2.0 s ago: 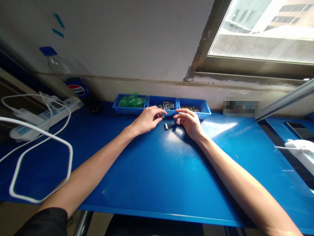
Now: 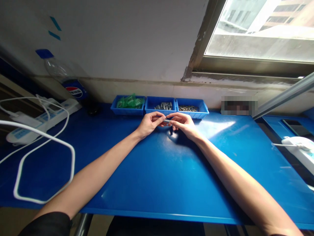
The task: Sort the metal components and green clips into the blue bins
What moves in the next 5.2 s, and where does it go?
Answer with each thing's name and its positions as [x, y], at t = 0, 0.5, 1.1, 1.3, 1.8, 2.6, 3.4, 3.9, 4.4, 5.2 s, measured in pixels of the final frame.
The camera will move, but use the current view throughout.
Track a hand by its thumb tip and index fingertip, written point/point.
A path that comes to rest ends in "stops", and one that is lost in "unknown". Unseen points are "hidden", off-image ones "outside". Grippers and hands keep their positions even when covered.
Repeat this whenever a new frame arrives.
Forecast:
bunch of silver metal cylinders: [164, 106] [164, 106] [164, 106] [164, 106] [164, 106] [165, 106] [165, 112] [167, 116] [168, 124] [167, 127]
left hand: [168, 119]/[165, 118] [168, 116]/[164, 120] [163, 120]/[154, 124] [164, 120]/[155, 125] [165, 125]/[159, 128] [154, 113]/[158, 111] [166, 124]/[159, 121] [167, 126]/[164, 118] [167, 127]/[165, 120] [170, 130]/[173, 119]
right hand: [170, 122]/[167, 118] [172, 120]/[170, 113] [173, 119]/[182, 127] [172, 122]/[178, 128] [171, 122]/[177, 128] [172, 120]/[178, 127] [172, 119]/[177, 117] [173, 120]/[176, 121] [174, 119]/[173, 121] [177, 120]/[174, 122]

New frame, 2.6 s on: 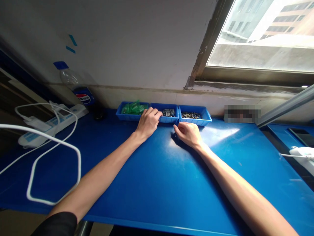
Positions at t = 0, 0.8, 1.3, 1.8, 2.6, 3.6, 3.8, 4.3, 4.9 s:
bunch of silver metal cylinders: [168, 113] [168, 119] [171, 123] [172, 131] [171, 135] [176, 136] [171, 136] stops
left hand: [157, 119]/[161, 117] [169, 130]/[163, 127] [170, 133]/[168, 124] [170, 133]/[169, 126] [173, 137]/[176, 126] [176, 141]/[172, 127] [176, 127]/[176, 121] [166, 112]/[170, 112] [167, 119]/[171, 118]
right hand: [175, 126]/[181, 133] [175, 125]/[180, 124] [176, 127]/[179, 128] [177, 126]/[177, 128] [180, 127]/[177, 128] [188, 113]/[188, 110] [195, 120]/[193, 119] [178, 125]/[175, 120] [194, 124]/[193, 121]

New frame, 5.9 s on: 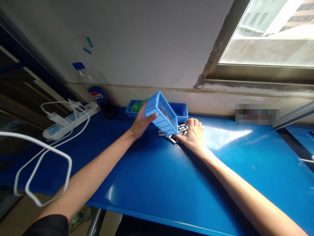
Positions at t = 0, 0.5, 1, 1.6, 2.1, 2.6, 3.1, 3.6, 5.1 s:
blue plastic bin: [134, 110] [134, 110] [134, 110] [134, 110] [134, 110] [134, 110] [134, 110] [127, 110] [173, 113]
blue plastic bin: [161, 114] [173, 119] [183, 116] [210, 103] [203, 113] stops
bunch of small dark screws: [167, 118] [173, 127] [178, 134] [178, 134] [178, 134] [178, 134] [178, 134] [178, 134] hidden
bunch of green plastic bags: [137, 106] [137, 106] [137, 106] [137, 106] [137, 106] [137, 106] [137, 106] [138, 106] [184, 113]
left hand: [157, 114]/[158, 103] [177, 126]/[170, 103] [194, 120]/[180, 97] [178, 111]/[181, 112] [181, 120]/[182, 117] [182, 120]/[182, 116] [159, 119]/[161, 120] [147, 124]/[149, 126] [177, 133]/[163, 104]
right hand: [176, 131]/[184, 125] [187, 125]/[191, 122] [185, 134]/[184, 128] [218, 105]/[215, 109] [201, 122]/[200, 119] [199, 121]/[200, 118] [171, 118]/[168, 117] [149, 118]/[149, 115] [181, 118]/[181, 107]

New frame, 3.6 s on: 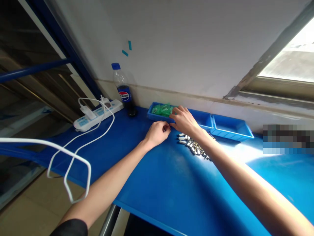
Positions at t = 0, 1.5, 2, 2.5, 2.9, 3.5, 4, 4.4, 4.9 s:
blue plastic bin: [161, 113] [201, 122] [197, 123] [214, 125] [208, 128] [180, 116] [163, 102] [164, 112] [164, 112]
bunch of green plastic bags: [162, 109] [218, 124] [208, 131] [201, 137] [196, 141] stops
left hand: [169, 128]/[170, 130] [207, 145]/[194, 112] [201, 144]/[190, 111] [211, 145]/[206, 107] [211, 142]/[204, 113] [186, 115]/[181, 108] unknown
right hand: [171, 122]/[171, 120] [213, 129]/[211, 117] [209, 129]/[203, 120] [218, 135]/[210, 134] [221, 140]/[217, 140] [228, 140]/[220, 133] [173, 119]/[174, 120] [174, 121]/[173, 120] [235, 122]/[229, 129]

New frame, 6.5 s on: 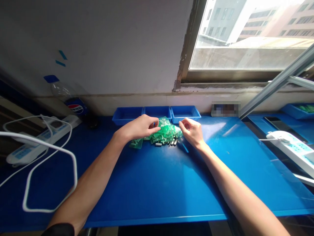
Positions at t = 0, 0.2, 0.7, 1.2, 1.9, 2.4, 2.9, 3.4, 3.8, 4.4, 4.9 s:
small green plastic bag: [178, 131] [178, 131] [180, 128] [175, 121] [139, 110] [136, 117] hidden hidden hidden hidden hidden
small green plastic bag: hidden hidden hidden hidden [158, 124] [158, 124] [160, 124] [161, 115] [140, 107] [134, 117] [134, 117]
left hand: [161, 129]/[157, 131] [165, 129]/[167, 126] [167, 135]/[171, 132] [176, 125]/[173, 120] [141, 112]/[140, 109] [159, 130]/[164, 126] [155, 124]/[162, 121] [160, 120]/[159, 115] [141, 110]/[142, 108] [159, 134]/[165, 127] [156, 128]/[164, 125]
right hand: [180, 123]/[183, 129] [181, 127]/[184, 128] [182, 124]/[184, 122] [181, 120]/[185, 118] [167, 133]/[162, 124] [164, 133]/[163, 124] [164, 133]/[163, 121] [166, 121]/[166, 118] [170, 128]/[168, 123] [169, 130]/[168, 119] [170, 130]/[168, 121]

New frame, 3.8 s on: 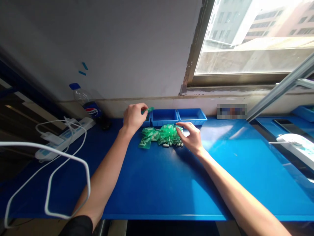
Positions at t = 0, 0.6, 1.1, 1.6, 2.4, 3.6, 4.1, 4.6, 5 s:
small green plastic bag: [149, 110] [144, 119] [144, 119] hidden hidden hidden hidden hidden hidden
small green plastic bag: hidden [170, 130] [169, 129] [173, 122] hidden hidden hidden hidden hidden
small green plastic bag: hidden hidden hidden hidden hidden [145, 110] [141, 118] hidden hidden
small green plastic bag: hidden hidden hidden hidden hidden hidden [180, 128] [181, 124] [175, 123]
left hand: [150, 112]/[150, 111] [167, 135]/[172, 128] [163, 130]/[171, 126] [170, 122]/[170, 116] [161, 122]/[163, 118] [147, 113]/[146, 110] [174, 135]/[175, 129] [179, 128]/[177, 126] [171, 122]/[170, 123]
right hand: [177, 129]/[175, 125] [177, 131]/[176, 121] [177, 131]/[176, 122] [177, 127]/[179, 120] [173, 135]/[169, 131] [175, 129]/[178, 124] [178, 128]/[182, 123] [181, 124]/[186, 127] [181, 123]/[180, 127]

